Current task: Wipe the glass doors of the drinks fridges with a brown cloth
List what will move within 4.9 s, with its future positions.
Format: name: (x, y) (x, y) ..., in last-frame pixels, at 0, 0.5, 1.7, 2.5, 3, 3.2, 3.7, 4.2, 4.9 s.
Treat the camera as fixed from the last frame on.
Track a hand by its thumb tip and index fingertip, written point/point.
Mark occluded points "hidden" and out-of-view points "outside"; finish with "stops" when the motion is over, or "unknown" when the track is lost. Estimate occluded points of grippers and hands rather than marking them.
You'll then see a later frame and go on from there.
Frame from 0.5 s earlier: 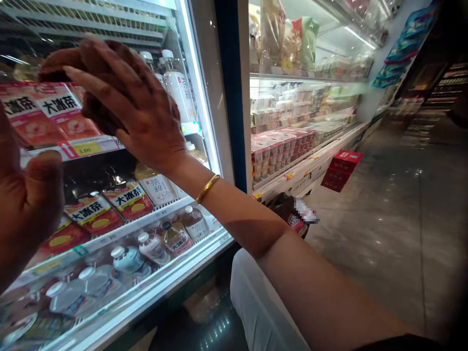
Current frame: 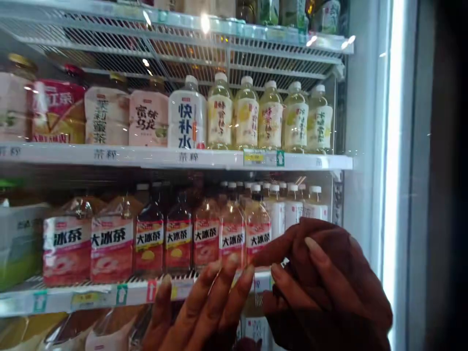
brown cloth: (314, 273) (230, 27) outside outside outside outside outside outside outside
left hand: (235, 320)/(251, 283) (159, 86)/outside unknown
right hand: (267, 297)/(260, 277) (210, 74)/outside outside outside outside outside outside outside outside

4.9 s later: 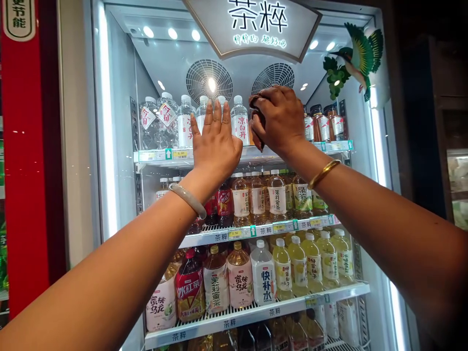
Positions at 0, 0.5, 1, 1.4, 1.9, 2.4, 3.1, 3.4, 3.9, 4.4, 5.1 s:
brown cloth: (263, 117) (267, 120) (275, 122) (286, 129) (286, 126) (287, 127) (275, 137) (283, 125) (277, 128) (280, 130) (299, 133)
left hand: (235, 137)/(232, 101) (248, 134)/(243, 105) (255, 135)/(248, 104) (256, 137)/(250, 106) (261, 134)/(253, 106) (261, 136)/(256, 107) (262, 133)/(254, 108) (262, 135)/(254, 108) (262, 136)/(255, 107) (262, 136)/(255, 107) (263, 137)/(258, 110)
right hand: (253, 116)/(252, 102) (261, 119)/(257, 107) (267, 122)/(263, 108) (277, 127)/(273, 114) (279, 124)/(275, 111) (281, 124)/(276, 110) (271, 135)/(264, 123) (279, 122)/(274, 110) (273, 127)/(268, 114) (276, 130)/(270, 116) (291, 131)/(285, 121)

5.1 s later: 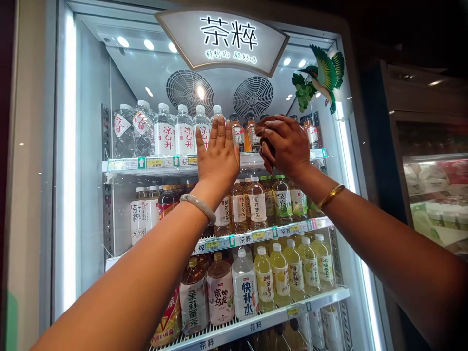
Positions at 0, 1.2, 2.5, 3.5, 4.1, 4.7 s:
brown cloth: (269, 144) (276, 146) (290, 135) (312, 146) (326, 155) (332, 142)
left hand: (234, 148)/(230, 122) (265, 146)/(263, 122) (279, 140)/(272, 114) (305, 152)/(299, 128) (305, 153)/(301, 129) (307, 155)/(302, 130)
right hand: (261, 142)/(256, 132) (272, 142)/(265, 132) (289, 131)/(283, 121) (309, 144)/(303, 134) (317, 155)/(311, 144) (327, 137)/(323, 129)

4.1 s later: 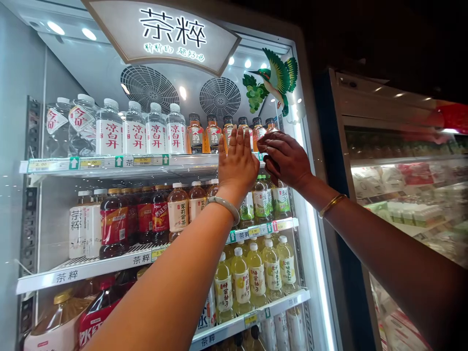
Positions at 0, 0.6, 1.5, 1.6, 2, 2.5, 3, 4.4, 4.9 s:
brown cloth: (272, 158) (281, 145) (277, 147) (271, 143) (273, 145) (274, 148) (267, 156) (240, 163) (223, 169)
left hand: (252, 156)/(248, 131) (254, 158)/(250, 133) (255, 160)/(253, 133) (255, 160)/(251, 133) (254, 159)/(252, 132) (255, 167)/(250, 141) (256, 172)/(251, 147) (224, 174)/(218, 147) (213, 180)/(209, 155)
right hand: (265, 158)/(258, 147) (276, 140)/(273, 133) (273, 140)/(271, 136) (267, 139)/(267, 133) (269, 142)/(269, 136) (269, 147)/(269, 141) (262, 154)/(261, 147) (235, 160)/(235, 152) (220, 166)/(220, 157)

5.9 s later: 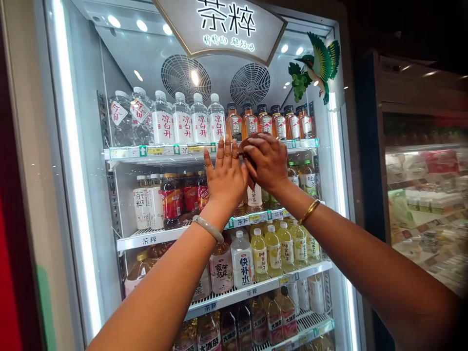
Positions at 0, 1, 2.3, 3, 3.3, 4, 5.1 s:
brown cloth: (252, 159) (228, 166) (189, 174) (142, 170) (148, 175) (134, 183) hidden
left hand: (243, 166)/(235, 142) (220, 177)/(212, 147) (214, 186)/(224, 161) (161, 183)/(161, 164) (168, 185)/(169, 169) (154, 188)/(152, 177) unknown
right hand: (247, 158)/(245, 150) (220, 169)/(217, 160) (209, 193)/(195, 157) (169, 163)/(162, 146) (169, 163)/(161, 143) (168, 173)/(158, 151) (166, 201)/(158, 177)

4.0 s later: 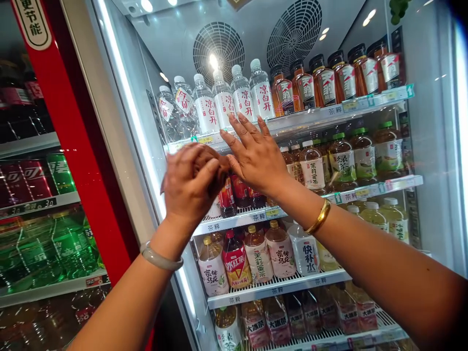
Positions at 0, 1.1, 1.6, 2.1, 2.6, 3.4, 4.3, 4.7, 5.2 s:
brown cloth: (203, 170) hidden (188, 200) (208, 207) (222, 214) (198, 209) (196, 212) (196, 214) (205, 212)
right hand: (229, 155)/(218, 132) (233, 186)/(221, 161) (232, 185)/(223, 161) (232, 186)/(223, 163) (234, 185)/(224, 162) (238, 196)/(226, 172) stops

